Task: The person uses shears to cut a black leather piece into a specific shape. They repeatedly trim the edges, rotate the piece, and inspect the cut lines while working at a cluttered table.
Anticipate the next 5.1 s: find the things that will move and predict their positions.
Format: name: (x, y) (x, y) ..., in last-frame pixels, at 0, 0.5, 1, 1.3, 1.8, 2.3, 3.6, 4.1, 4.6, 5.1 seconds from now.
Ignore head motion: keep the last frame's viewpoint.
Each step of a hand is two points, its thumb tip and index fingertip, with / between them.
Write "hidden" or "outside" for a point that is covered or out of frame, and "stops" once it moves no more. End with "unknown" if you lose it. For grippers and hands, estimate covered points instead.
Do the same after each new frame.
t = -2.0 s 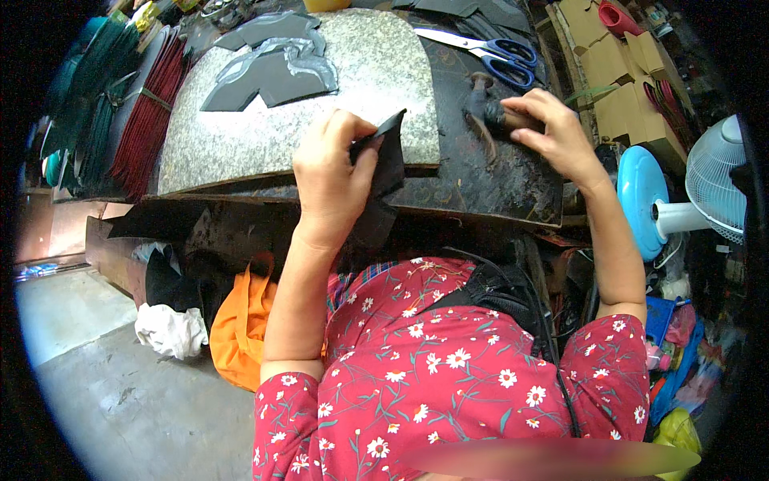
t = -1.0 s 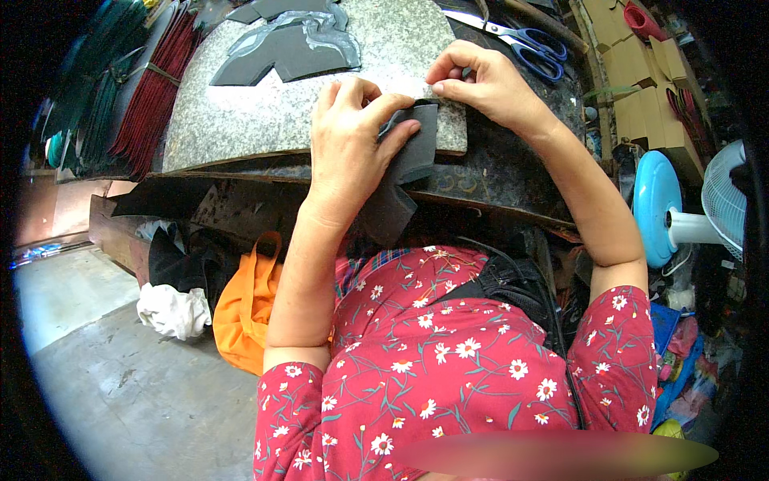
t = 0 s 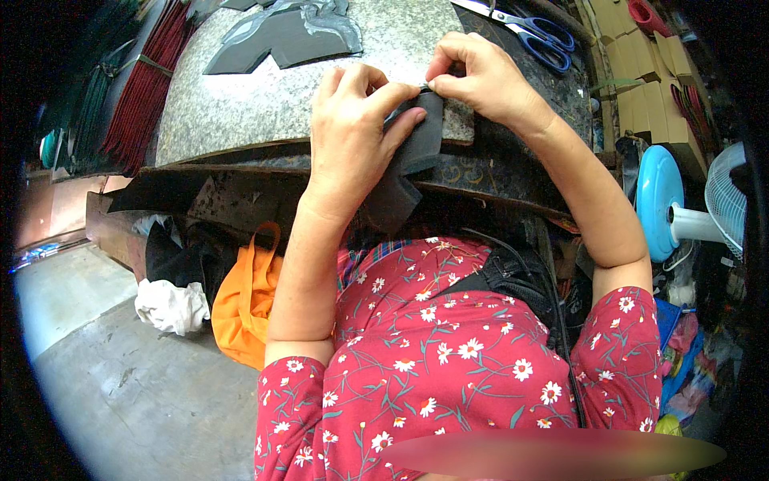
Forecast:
blue-handled shears: (519, 26) (519, 26) (519, 26) (519, 26) (520, 33) (515, 108) (535, 91) (542, 122) (542, 119) (525, 148)
left hand: (418, 113)/(409, 94) (410, 112)/(403, 87) (403, 116)/(401, 96) (402, 115)/(398, 97) (394, 114)/(387, 85) (398, 122)/(382, 103) (407, 104)/(400, 80) unknown
right hand: (429, 83)/(431, 74) (425, 82)/(429, 72) (421, 83)/(426, 75) (424, 82)/(428, 76) (546, 54)/(541, 31) (535, 87)/(511, 66) (450, 64)/(449, 57) (471, 96)/(470, 93) (469, 92)/(467, 92) (457, 107)/(456, 105)

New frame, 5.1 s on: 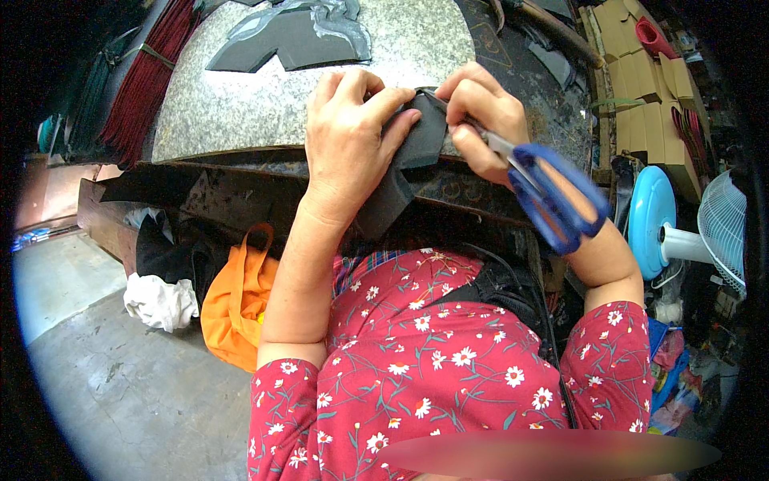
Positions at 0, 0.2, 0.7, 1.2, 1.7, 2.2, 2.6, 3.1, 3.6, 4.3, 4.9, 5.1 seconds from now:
black leather piece marked 36: (406, 160) (405, 161) (407, 161) (408, 159) (407, 159) (406, 159) (406, 159) (403, 158) (402, 159) (401, 161) (398, 147) (395, 147)
blue-handled shears: (523, 166) (519, 172) (528, 157) (529, 155) (532, 151) (527, 155) (530, 147) (522, 155) (518, 158) (513, 165) (535, 21) (528, 70)
right hand: (459, 122)/(458, 120) (458, 125)/(457, 122) (460, 119)/(461, 116) (460, 122)/(459, 117) (459, 118)/(459, 114) (455, 122)/(455, 116) (457, 117)/(457, 112) (453, 124)/(452, 118) (448, 126)/(448, 122) (443, 133)/(443, 126) (541, 50)/(543, 49) (542, 86)/(550, 72)

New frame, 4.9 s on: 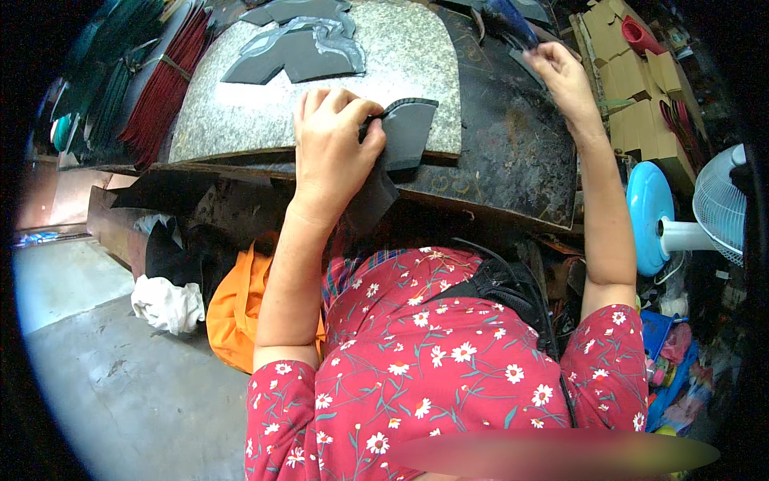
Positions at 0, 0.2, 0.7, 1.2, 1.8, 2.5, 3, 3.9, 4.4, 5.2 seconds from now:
black leather piece marked 36: (394, 150) (391, 150) (310, 140) (402, 139) (429, 147) (434, 160) (446, 155) (439, 155) (439, 156) (416, 126)
blue-handled shears: (514, 26) (515, 75) (515, 82) stops
left hand: (377, 121)/(375, 115) (371, 114)/(368, 109) (299, 128)/(287, 101) (361, 122)/(358, 103) (354, 138)/(346, 121) (395, 138)/(390, 131) (401, 124)/(397, 113) (405, 118)/(398, 112) (405, 117)/(397, 116) (311, 101)/(345, 63)
right hand: (525, 55)/(528, 55) (530, 91)/(538, 77) (396, 145)/(389, 96) (424, 85)/(419, 89) (431, 100)/(430, 101) (428, 120)/(420, 119) (426, 121)/(411, 110) (421, 123)/(410, 112) (419, 126)/(406, 113) (433, 92)/(417, 102)

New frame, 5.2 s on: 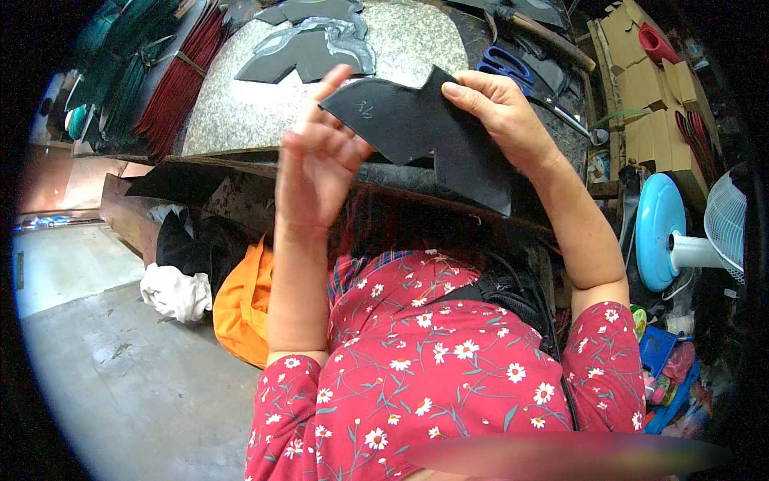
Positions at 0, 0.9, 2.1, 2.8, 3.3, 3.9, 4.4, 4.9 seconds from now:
black leather piece marked 36: (423, 130) (423, 164) (384, 133) (384, 136) (390, 137) (389, 134) (388, 144) (398, 95)
wooden-handled hammer: (540, 31) (540, 31) (524, 18) (453, 51) (465, 87) (474, 109) (474, 113) (470, 97)
left hand: (315, 104)/(354, 66) (417, 117)/(417, 109) (383, 113)/(368, 80) (385, 111)/(380, 99) (384, 105)/(378, 94) (381, 101)/(376, 91) (386, 128)/(390, 107) (394, 88)/(388, 67)
right hand: (440, 96)/(425, 105) (428, 116)/(424, 119) (523, 23)/(529, 7) (462, 62)/(458, 42) (475, 94)/(467, 69) (488, 112)/(481, 90) (485, 122)/(477, 99) (481, 96)/(473, 72)

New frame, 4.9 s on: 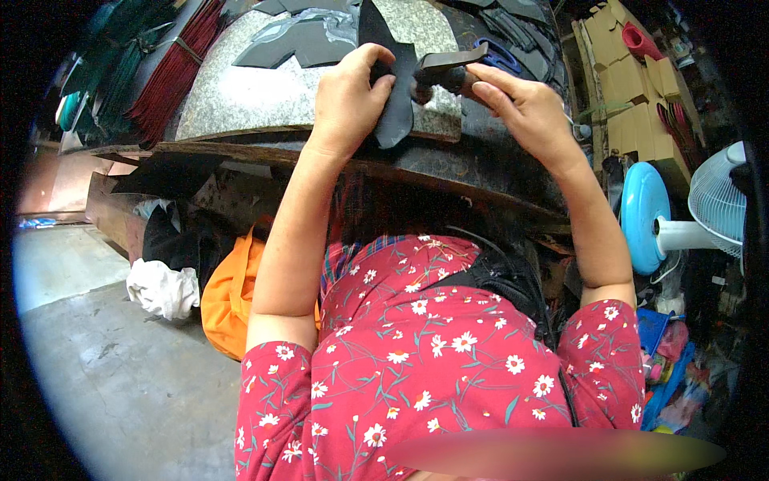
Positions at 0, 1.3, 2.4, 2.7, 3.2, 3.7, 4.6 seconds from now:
black leather piece marked 36: (394, 82) (389, 72) (406, 81) (401, 72) (371, 50) (478, 43) outside
wooden-handled hammer: (466, 82) (453, 110) (574, 132) stops
left hand: (391, 75)/(386, 55) (378, 61)/(371, 47) (396, 78)/(390, 65) (388, 71)/(384, 62) (359, 65)/(303, 33) (410, 99)/(432, 59) (402, 79)/(392, 42)
right hand: (476, 82)/(468, 61) (463, 127)/(455, 104) (427, 132)/(421, 96) (412, 98)/(429, 96) (423, 72)/(430, 68) (481, 56)/(444, 15) outside

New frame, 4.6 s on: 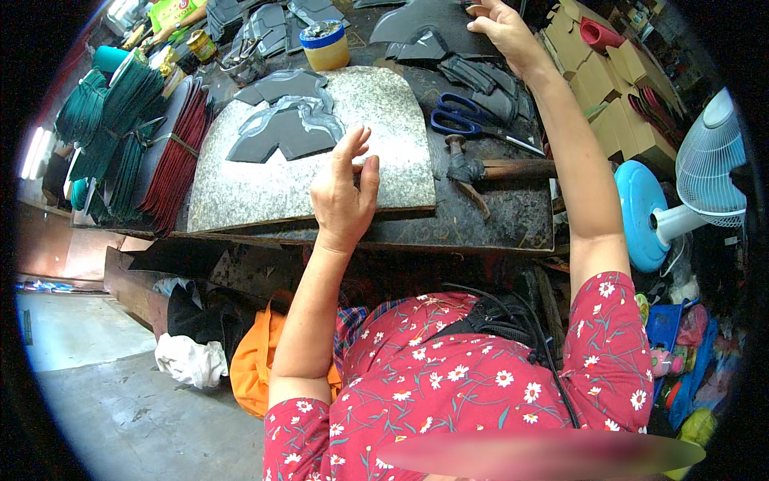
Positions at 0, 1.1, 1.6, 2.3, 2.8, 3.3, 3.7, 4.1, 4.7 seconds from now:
black leather piece marked 36: (430, 24) (424, 53) stops
black leather piece with glued edge: (285, 133) (264, 145) (298, 129) (306, 131) (306, 123) (318, 111) (310, 114) stops
left hand: (374, 157)/(358, 125) (337, 154)/(293, 135) (356, 149)/(337, 131) (338, 137)/(320, 122) (350, 136)/(325, 121) (332, 133)/(319, 125) (322, 141)/(309, 135) (320, 137)/(311, 135) (321, 127)/(315, 151)
right hand: (463, 30)/(451, 7) (328, 153)/(311, 122) (355, 104)/(352, 100) (365, 97)/(351, 99) (367, 90)/(353, 90) (360, 88)/(352, 80) (356, 98)/(350, 88) (358, 99)/(350, 90) (356, 105)/(349, 96)

